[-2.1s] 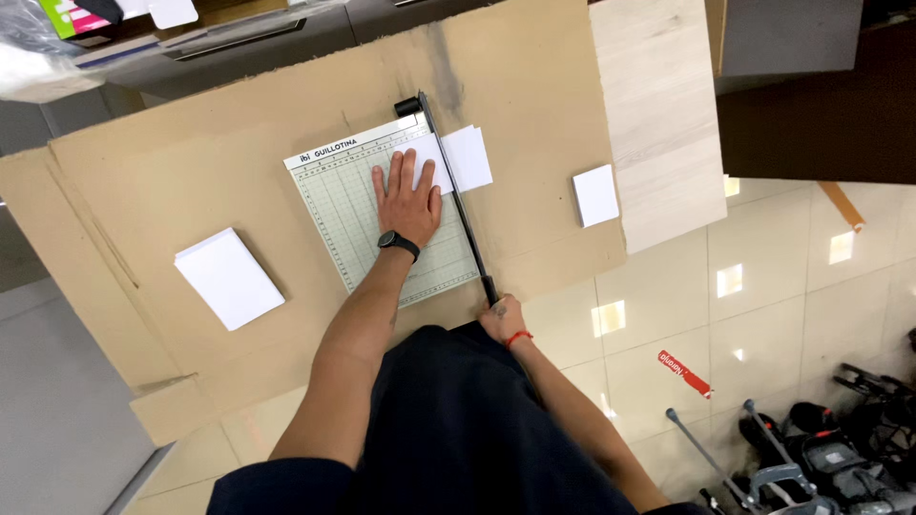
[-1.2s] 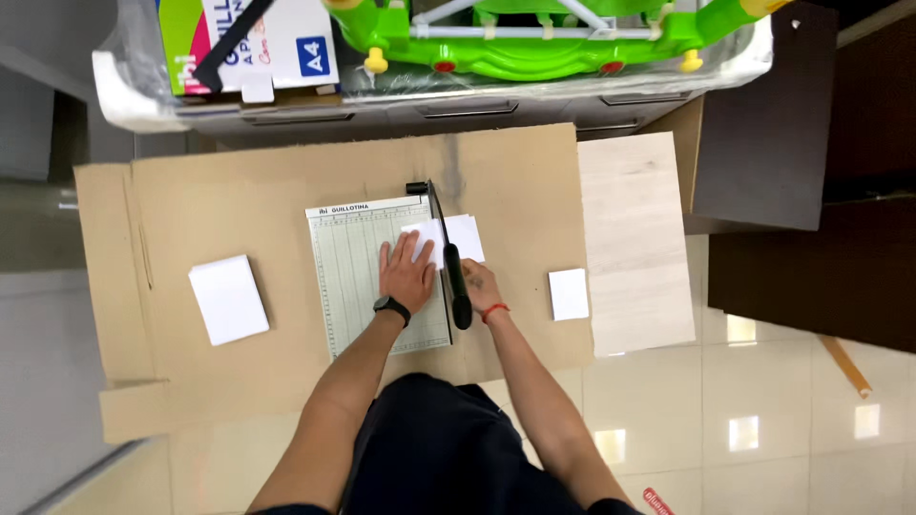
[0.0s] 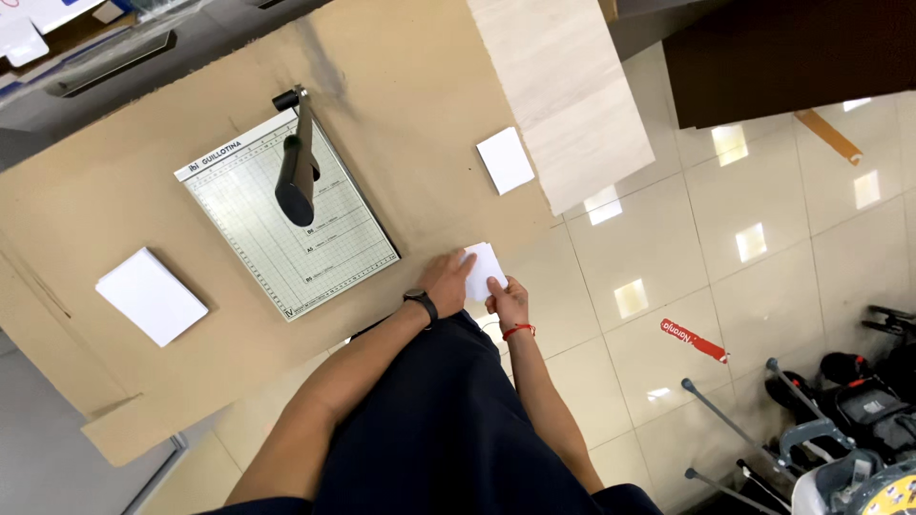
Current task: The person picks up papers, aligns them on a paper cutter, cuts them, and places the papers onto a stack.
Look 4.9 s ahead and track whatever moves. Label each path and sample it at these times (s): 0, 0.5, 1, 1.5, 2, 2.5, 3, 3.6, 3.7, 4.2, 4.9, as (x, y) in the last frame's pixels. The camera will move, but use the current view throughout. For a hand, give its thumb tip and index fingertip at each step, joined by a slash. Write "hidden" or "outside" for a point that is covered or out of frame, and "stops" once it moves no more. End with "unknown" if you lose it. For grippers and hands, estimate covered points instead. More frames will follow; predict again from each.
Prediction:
small bunch of white paper pieces: (482, 270) (455, 223) (451, 223) (459, 215) (498, 161) (484, 156) stops
left hand: (466, 280)/(478, 254) (433, 229)/(432, 205) (438, 220)/(441, 205) (444, 208)/(446, 209) (470, 169)/(474, 144) (377, 252)/(385, 246) (249, 361)/(252, 351) (167, 367)/(161, 358) (155, 368)/(144, 358) (158, 366)/(142, 358) (159, 361)/(147, 353)
right hand: (490, 275)/(489, 279) (470, 232)/(471, 224) (470, 225)/(464, 220) (476, 211)/(477, 210) (519, 180)/(515, 193) (418, 253)/(425, 261) (199, 347)/(201, 336) (183, 315)/(145, 300) (171, 318)/(135, 304) (146, 328)/(108, 308) (144, 333)/(107, 311)

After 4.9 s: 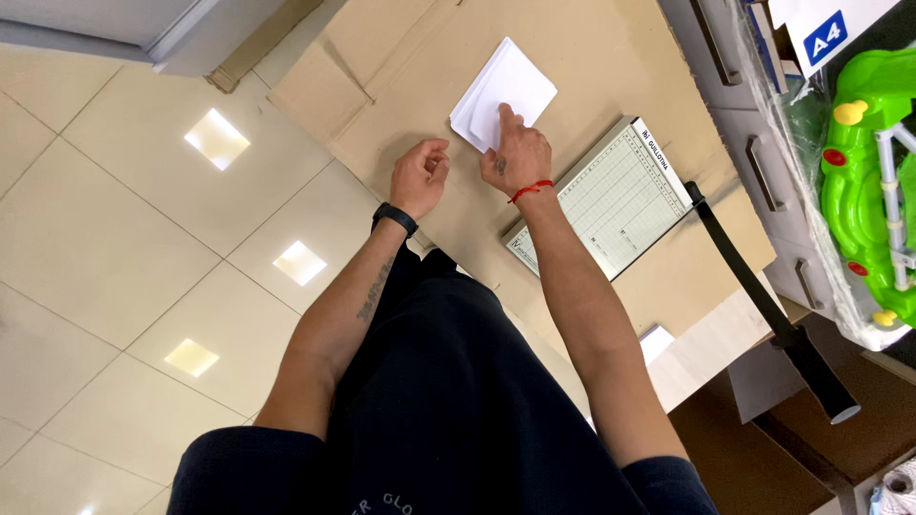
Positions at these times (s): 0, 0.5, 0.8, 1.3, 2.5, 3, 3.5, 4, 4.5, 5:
black paper cutter blade arm: (770, 310) (770, 310) (770, 310) (770, 310) (770, 310) (770, 310) (770, 310) (633, 285) (718, 351) (745, 320)
white paper sheet: (510, 96) (508, 102) (523, 131) (559, 264) (658, 247) (656, 246) (661, 248) (671, 254) (674, 263) (668, 262)
left hand: (446, 161)/(448, 143) (478, 134)/(472, 130) (482, 140)/(482, 136) (549, 245)/(549, 241) (654, 254)/(662, 239) (653, 255)/(664, 240) (653, 258)/(669, 244) (658, 260)/(673, 246) (663, 268)/(681, 256) (657, 268)/(677, 256)
right hand: (488, 153)/(504, 108) (493, 160)/(505, 119) (552, 164)/(565, 162) (580, 283)/(579, 282) (669, 271)/(665, 280) (667, 271)/(663, 277) (887, 405)/(861, 386) (577, 351)/(577, 353) (711, 412)/(673, 385) (649, 290)/(645, 282)

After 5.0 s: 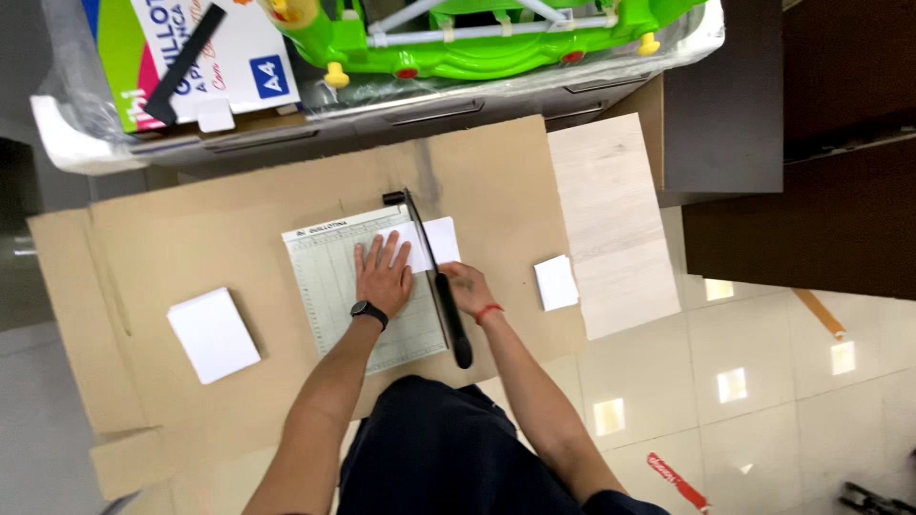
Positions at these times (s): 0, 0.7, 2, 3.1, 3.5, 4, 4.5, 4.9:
white paper sheet: hidden hidden (173, 337) (166, 336) (167, 335) (171, 339) (210, 332) (321, 335)
left hand: (409, 267)/(410, 242) (383, 316)/(389, 310) (236, 430)/(204, 413) (203, 396)/(182, 388) (202, 396)/(182, 388) (198, 383)/(191, 377) (201, 373)/(209, 368) (286, 353)/(292, 355)
right hand: (428, 284)/(428, 277) (450, 271)/(454, 277) (217, 375)/(182, 343) (208, 374)/(174, 342) (212, 373)/(172, 342) (215, 379)/(178, 344) (215, 338)/(222, 319) (357, 320)/(360, 316)

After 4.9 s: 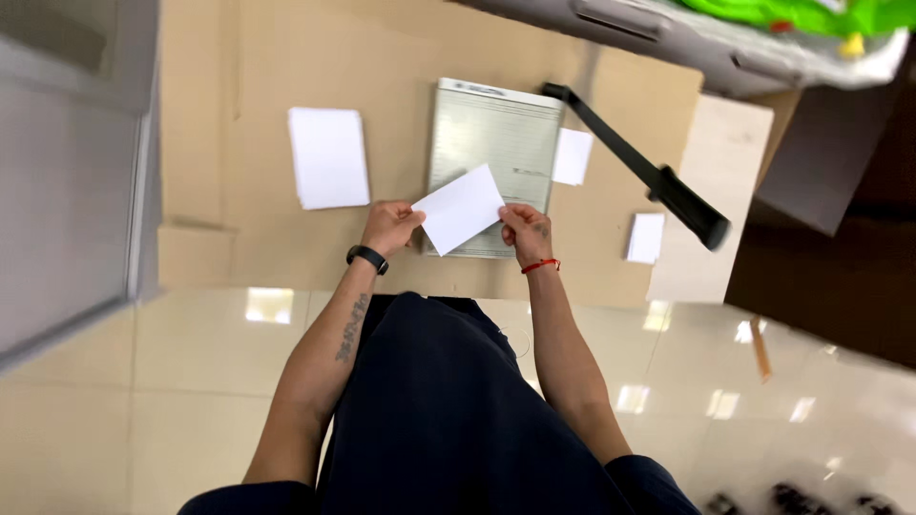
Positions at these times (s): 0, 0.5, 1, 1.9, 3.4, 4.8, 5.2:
black paper cutter blade arm: (640, 166) (640, 166) (640, 166) (640, 166) (647, 208) (656, 171) (656, 171)
white paper sheet: (459, 209) (551, 192) (565, 155) (569, 156) (583, 160) (585, 167) (589, 170)
left hand: (420, 214)/(423, 218) (497, 174)/(501, 179) (555, 165)/(559, 146) (558, 169)/(561, 148) (566, 174)/(573, 153) (574, 211)/(586, 186) (581, 186)/(594, 152)
right hand: (501, 206)/(502, 204) (581, 211)/(581, 210) (593, 179)/(593, 178) (601, 177)/(599, 180) (672, 279)/(621, 272) (594, 301)/(585, 313) (578, 322)/(567, 328)

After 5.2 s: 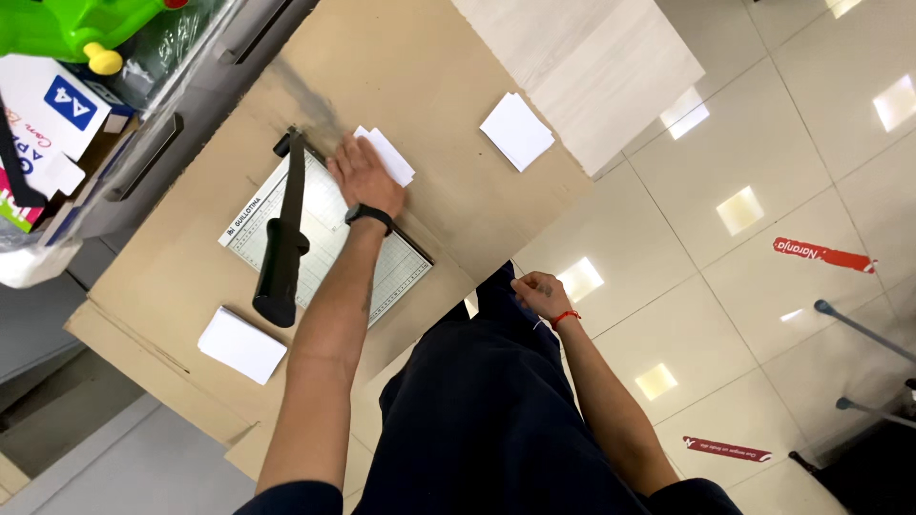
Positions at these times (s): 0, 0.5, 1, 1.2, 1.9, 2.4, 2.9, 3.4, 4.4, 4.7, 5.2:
white paper sheet: (382, 157) (478, 218) (489, 251) (413, 273) (339, 286) (341, 282) (369, 272) (508, 134) stops
left hand: (390, 178)/(368, 140) (472, 240)/(463, 201) (462, 265)/(443, 235) (389, 287)/(385, 279) (309, 306)/(318, 291) (321, 304)/(318, 287) (348, 290)/(346, 277) (394, 262)/(390, 250) (441, 271)/(436, 259) (374, 335)/(373, 323) (299, 397)/(299, 388)
right hand: (512, 281)/(516, 288) (506, 264)/(512, 264) (503, 260)/(502, 260) (418, 273)/(418, 269) (319, 292)/(318, 293) (330, 297)/(324, 277) (374, 273)/(378, 269) (523, 157)/(525, 166) (464, 226)/(471, 234) (357, 320)/(365, 318) (273, 386)/(251, 381)

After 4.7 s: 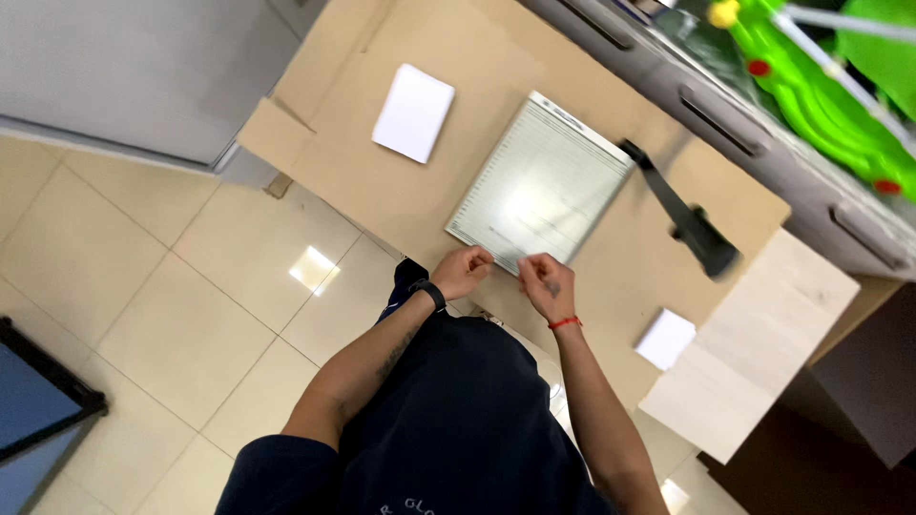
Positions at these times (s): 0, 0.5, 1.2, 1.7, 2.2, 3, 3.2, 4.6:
white paper sheet: hidden (406, 111) (414, 106) (407, 102) (412, 100) (408, 99) (409, 100) (450, 154)
left hand: (490, 267)/(494, 260) (380, 190)/(384, 186) (380, 164)/(374, 141) (384, 154)/(378, 144) (387, 143)/(386, 131) (384, 142)/(382, 129) (385, 145)/(384, 131) (422, 146)/(430, 145)
right hand: (522, 257)/(522, 262) (395, 165)/(398, 141) (414, 165)/(414, 135) (398, 158)/(410, 123) (388, 151)/(414, 123) (389, 144)/(410, 118) (389, 146)/(411, 118) (489, 166)/(490, 158)

